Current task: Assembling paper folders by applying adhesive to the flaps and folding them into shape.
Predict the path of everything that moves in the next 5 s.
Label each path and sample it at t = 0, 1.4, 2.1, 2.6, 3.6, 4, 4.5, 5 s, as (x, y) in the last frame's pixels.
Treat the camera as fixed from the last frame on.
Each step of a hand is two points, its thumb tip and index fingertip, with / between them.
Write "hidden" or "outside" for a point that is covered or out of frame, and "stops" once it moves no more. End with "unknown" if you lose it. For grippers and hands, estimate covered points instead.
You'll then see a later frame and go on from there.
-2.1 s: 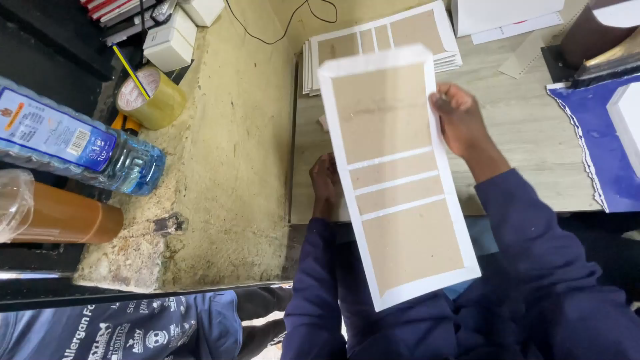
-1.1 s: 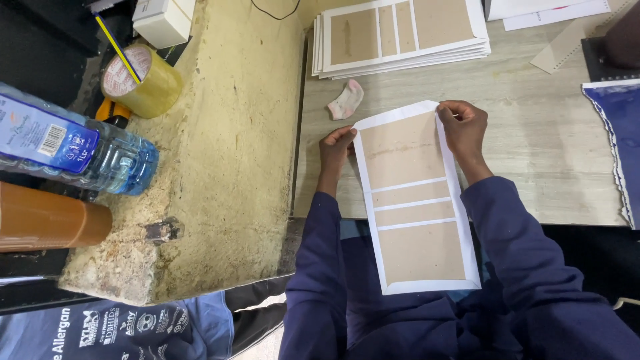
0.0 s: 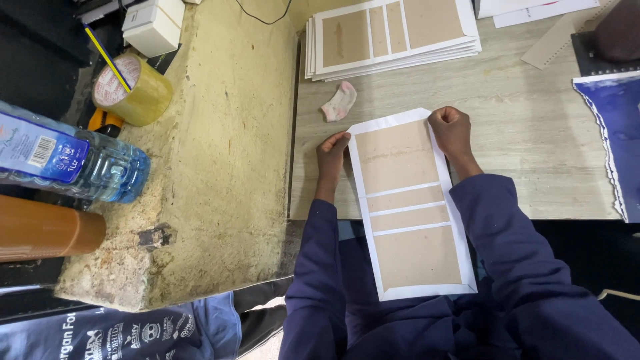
small pink and white cloth: (340, 102) (340, 102) (340, 102) (340, 102) (353, 118) (429, 124) (382, 133) (504, 100)
left hand: (349, 134)/(350, 132) (360, 138)/(360, 135) (365, 164)/(367, 145) (371, 155)/(374, 140) (371, 152)/(376, 146) (371, 151)/(376, 145) (371, 155)/(373, 156) (372, 213)/(357, 231)
right hand: (434, 119)/(432, 123) (433, 126)/(426, 124) (380, 158)/(376, 145) (384, 157)/(402, 124) (344, 127)/(346, 122) (426, 129)/(434, 126) (377, 138)/(387, 133) (503, 95)/(505, 106)

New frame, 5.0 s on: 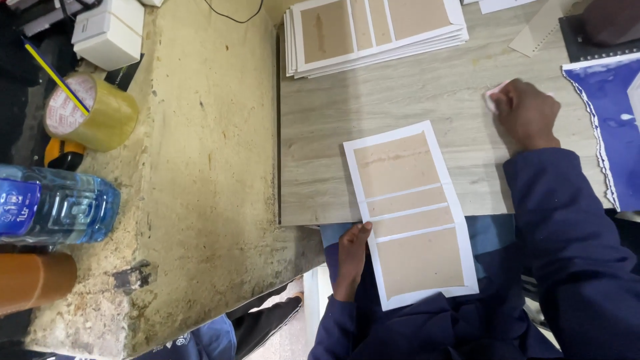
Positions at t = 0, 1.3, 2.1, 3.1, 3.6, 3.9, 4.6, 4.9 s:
white paper-covered cardboard folder: (410, 213) (407, 148) (401, 143) stops
small pink and white cloth: (497, 95) (562, 155) (433, 158) (416, 163) (412, 147) (410, 187) (393, 135) (406, 175)
left hand: (369, 223)/(355, 243) (411, 208)/(401, 181) (368, 159)/(349, 142) (366, 158)/(348, 141) (363, 156)/(340, 142) (347, 156)/(342, 140) stops
right hand: (497, 91)/(498, 102) (568, 142)/(557, 149) (429, 170)/(426, 173) (402, 163)/(402, 168) (394, 141)/(396, 145) (403, 196)/(402, 195) (382, 139)/(376, 135) (407, 184)/(399, 178)

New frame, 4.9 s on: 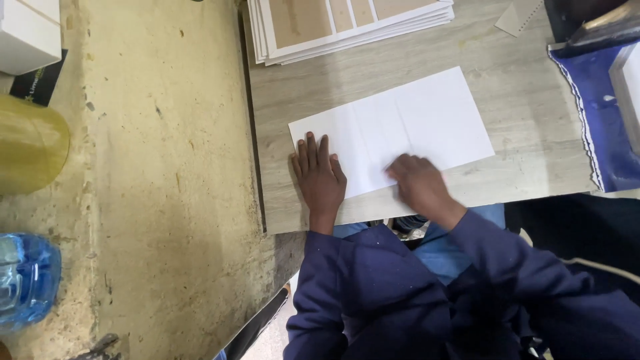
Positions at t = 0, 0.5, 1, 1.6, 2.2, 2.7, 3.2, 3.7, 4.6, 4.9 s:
small pink and white cloth: (400, 172) (328, 153) (462, 75) (371, 164) (375, 150) (377, 139) (452, 134) (325, 178) (320, 197) (359, 179)
left hand: (333, 156)/(324, 138) (328, 153)/(318, 135) (343, 157)/(324, 138) (342, 157)/(324, 139) (343, 159)/(327, 143) (322, 160)/(324, 146) (328, 166)/(314, 148) (303, 170)/(302, 156) (296, 154)/(301, 136) (315, 149)/(314, 133)
right hand: (402, 182)/(393, 175) (338, 155)/(332, 145) (467, 75)/(467, 75) (371, 167)/(373, 164) (443, 91)/(448, 83) (383, 157)/(371, 140) (449, 140)/(454, 136) (327, 196)/(324, 184) (321, 208)/(323, 206) (353, 191)/(356, 191)

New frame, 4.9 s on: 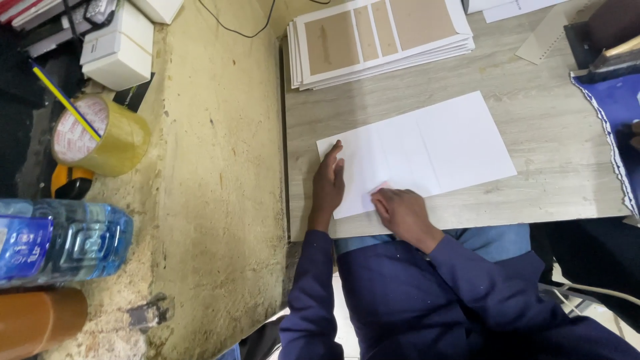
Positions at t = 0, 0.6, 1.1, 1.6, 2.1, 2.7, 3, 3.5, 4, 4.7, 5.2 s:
small pink and white cloth: (381, 191) (395, 124) (414, 174) (411, 140) (427, 136) (445, 179) (422, 135) (412, 157) (374, 124) (416, 164) (453, 153)
left hand: (341, 161)/(340, 147) (367, 171)/(355, 150) (368, 169)/(356, 150) (365, 169)/(355, 151) (365, 166)/(355, 150) (364, 167)/(357, 151) (363, 167)/(355, 150) stops
right hand: (375, 202)/(377, 202) (398, 126)/(397, 127) (418, 182)/(417, 182) (414, 143)/(413, 144) (429, 137)/(424, 139) (446, 192)/(442, 192) (426, 138)/(422, 140) (414, 163)/(410, 165) (376, 126)/(376, 129) (407, 170)/(412, 176) (408, 113)/(412, 110)

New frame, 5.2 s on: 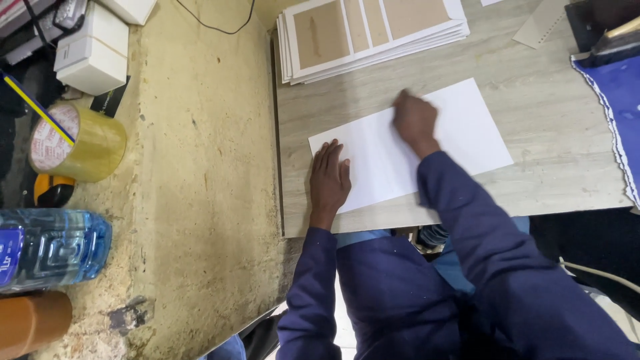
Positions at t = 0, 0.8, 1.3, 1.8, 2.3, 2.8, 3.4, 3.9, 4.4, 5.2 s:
white paper-covered cardboard folder: (410, 149) (403, 148) (406, 148) (407, 150) (407, 150) (408, 159) (425, 110) outside (396, 30) (378, 11)
small pink and white cloth: (444, 146) (510, 124) (335, 189) (341, 178) (346, 189) (319, 185) (313, 187) (330, 183) (330, 180) (333, 177)
left hand: (348, 161)/(341, 146) (346, 159)/(335, 146) (315, 159)/(333, 158) (357, 181)/(345, 159) (355, 179)/(343, 177) (290, 171)/(306, 171) (283, 176)/(298, 174) (307, 167)/(321, 171) (308, 163)/(324, 168) (311, 161)/(325, 168)
right hand: (400, 105)/(404, 101) (495, 126)/(501, 131) (336, 202)/(332, 198) (357, 164)/(354, 152) (357, 169)/(354, 156) (355, 237)/(360, 190) (465, 132)/(467, 146) (592, 10)/(591, 7) (356, 80)/(339, 70) (346, 63)/(361, 84)

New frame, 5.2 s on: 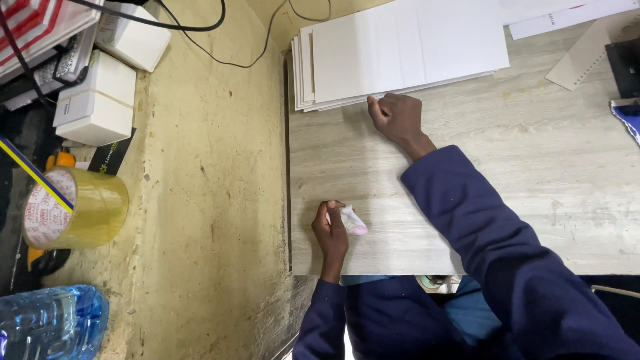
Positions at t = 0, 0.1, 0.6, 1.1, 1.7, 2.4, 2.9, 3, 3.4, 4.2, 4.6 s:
white paper-covered cardboard folder: (407, 45) (407, 45) (407, 45) (401, 50) stops
small pink and white cloth: (351, 220) (352, 221) (353, 223) (354, 224) (355, 223) (350, 228) (359, 231) (357, 230) (358, 225) (361, 229) (359, 216)
left hand: (328, 202)/(342, 208) (329, 202)/(343, 209) (332, 205)/(344, 210) (334, 204)/(345, 210) (335, 204)/(346, 210) (324, 214)/(339, 209) (352, 214)/(345, 209) (356, 215)/(336, 205) (378, 227)/(373, 215) (356, 226)/(346, 201) (308, 229)/(317, 215)
right hand: (370, 98)/(385, 119) (372, 98)/(382, 110) (518, 54)/(538, 49) (486, 57)/(489, 77) (461, 66)/(483, 67) (445, 178)/(447, 170) (442, 217)/(442, 208) (442, 217)/(442, 209) (444, 217)/(444, 208) (415, 221)/(423, 193) (345, 243)/(344, 240)

